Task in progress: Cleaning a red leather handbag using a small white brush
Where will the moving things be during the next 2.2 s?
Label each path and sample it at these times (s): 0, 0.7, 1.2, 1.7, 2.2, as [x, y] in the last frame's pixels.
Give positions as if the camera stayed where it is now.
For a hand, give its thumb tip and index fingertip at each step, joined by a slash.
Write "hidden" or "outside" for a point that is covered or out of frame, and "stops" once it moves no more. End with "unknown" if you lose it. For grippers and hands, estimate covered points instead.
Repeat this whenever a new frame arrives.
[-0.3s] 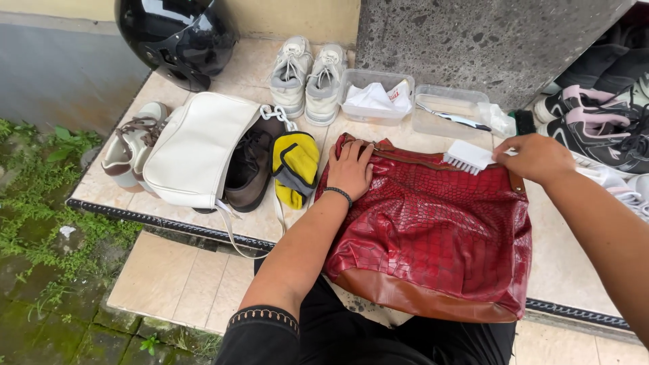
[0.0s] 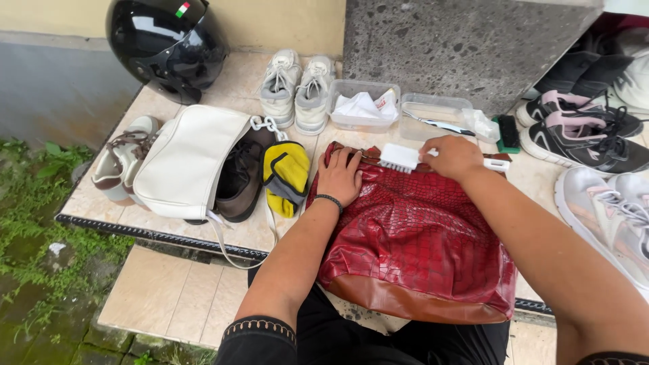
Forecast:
small white brush: [404, 157] [446, 152] [472, 152] [486, 171] [485, 99]
right hand: [420, 156]/[421, 157] [469, 157]/[469, 147] [496, 159]/[497, 151] [504, 167]/[510, 166] [510, 119]/[513, 109]

